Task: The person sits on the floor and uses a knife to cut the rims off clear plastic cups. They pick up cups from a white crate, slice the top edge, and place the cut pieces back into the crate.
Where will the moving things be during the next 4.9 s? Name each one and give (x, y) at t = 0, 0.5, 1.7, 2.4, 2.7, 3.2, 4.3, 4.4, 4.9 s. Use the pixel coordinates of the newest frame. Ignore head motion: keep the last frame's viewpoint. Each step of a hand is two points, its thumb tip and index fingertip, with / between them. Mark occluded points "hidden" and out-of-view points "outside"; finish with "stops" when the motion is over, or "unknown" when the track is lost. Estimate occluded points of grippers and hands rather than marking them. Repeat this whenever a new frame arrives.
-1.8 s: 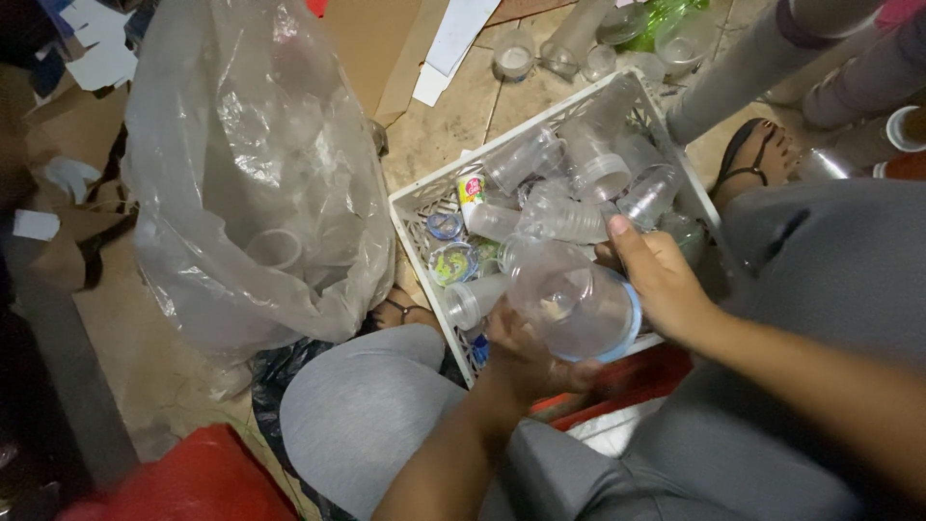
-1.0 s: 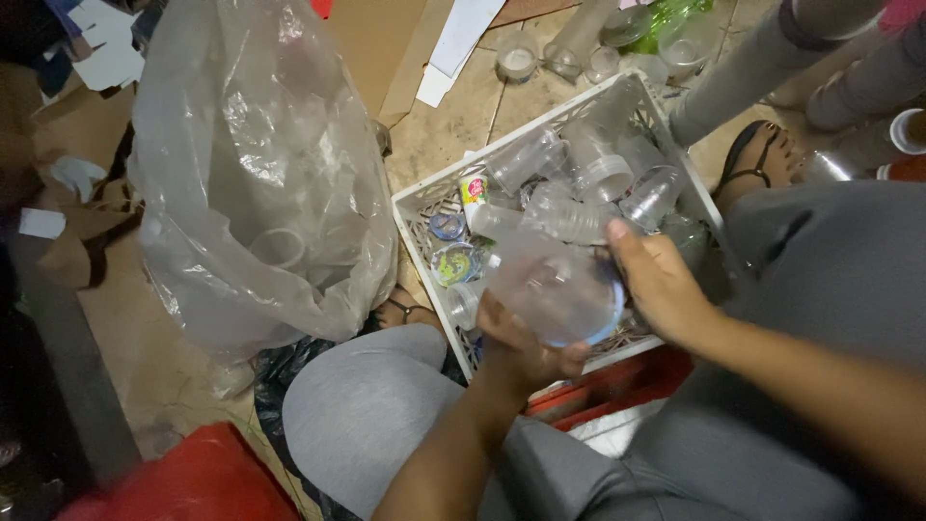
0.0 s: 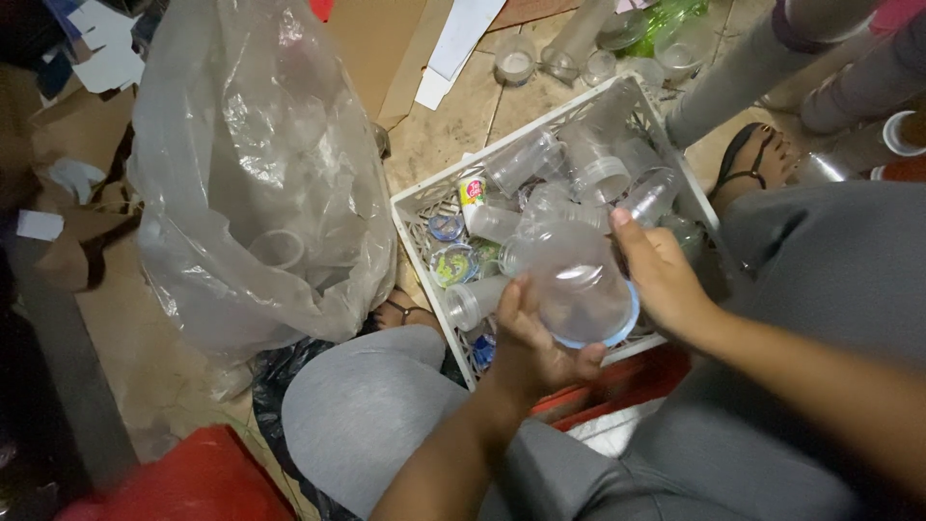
clear plastic cup with blue rim: (574, 285) (565, 282) (561, 279) (558, 269) (544, 264) (562, 259) (528, 255) (524, 253) (523, 248)
knife with dark handle: (619, 246) (612, 246) (614, 250) (613, 257) (605, 258) (615, 245) (599, 233) (597, 233) (593, 238)
left hand: (622, 354)/(529, 274) (603, 348)/(519, 277) (612, 340)/(541, 273) (605, 332)/(515, 271) (586, 323)/(491, 265) (600, 315)/(518, 270) (582, 302)/(478, 258) (592, 300)/(474, 257) (592, 298)/(483, 249)
right hand: (623, 212)/(622, 275) (613, 210)/(598, 273) (621, 212)/(625, 283) (618, 212)/(633, 283) (612, 215)/(626, 289) (627, 201)/(635, 270) (627, 193)/(586, 230) (624, 202)/(586, 233) (621, 210)/(573, 235)

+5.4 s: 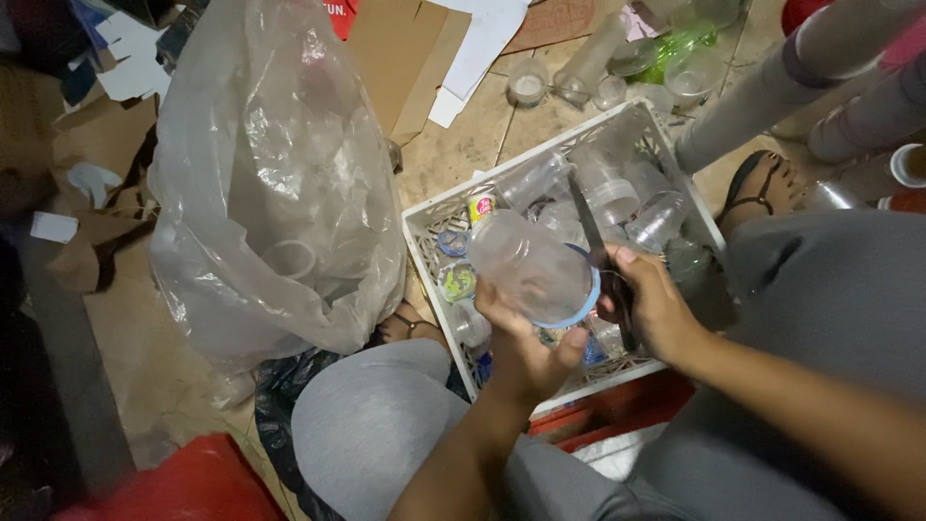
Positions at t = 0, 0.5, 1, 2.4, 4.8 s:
knife with dark handle: (602, 262) (602, 264) (595, 276) (644, 242) hidden
left hand: (597, 334)/(498, 271) (581, 322)/(490, 265) (573, 321)/(482, 266) (587, 329)/(492, 275) (575, 300)/(489, 249)
right hand: (622, 249)/(577, 265) (642, 236)/(574, 264) (626, 243)/(581, 295) (599, 277)/(605, 273) unknown

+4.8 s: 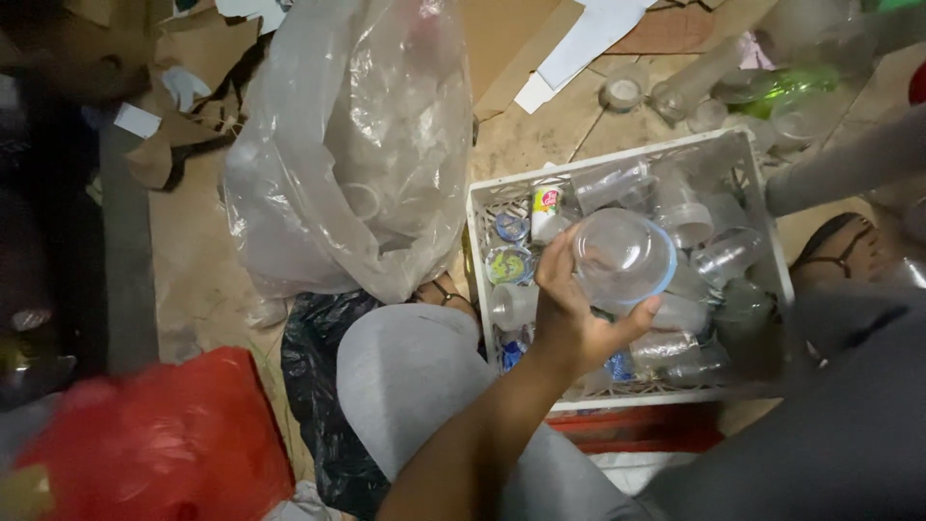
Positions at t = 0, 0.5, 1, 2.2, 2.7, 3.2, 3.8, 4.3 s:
clear plastic cup with blue rim: (622, 259) (620, 260) (617, 252) (652, 303) (654, 314) stops
left hand: (654, 304)/(578, 233) (662, 300)/(572, 233) (659, 310)/(571, 241) (690, 366)/(651, 274) (691, 365)/(646, 255) (694, 373)/(661, 264) (697, 369)/(660, 259) (699, 373)/(662, 255)

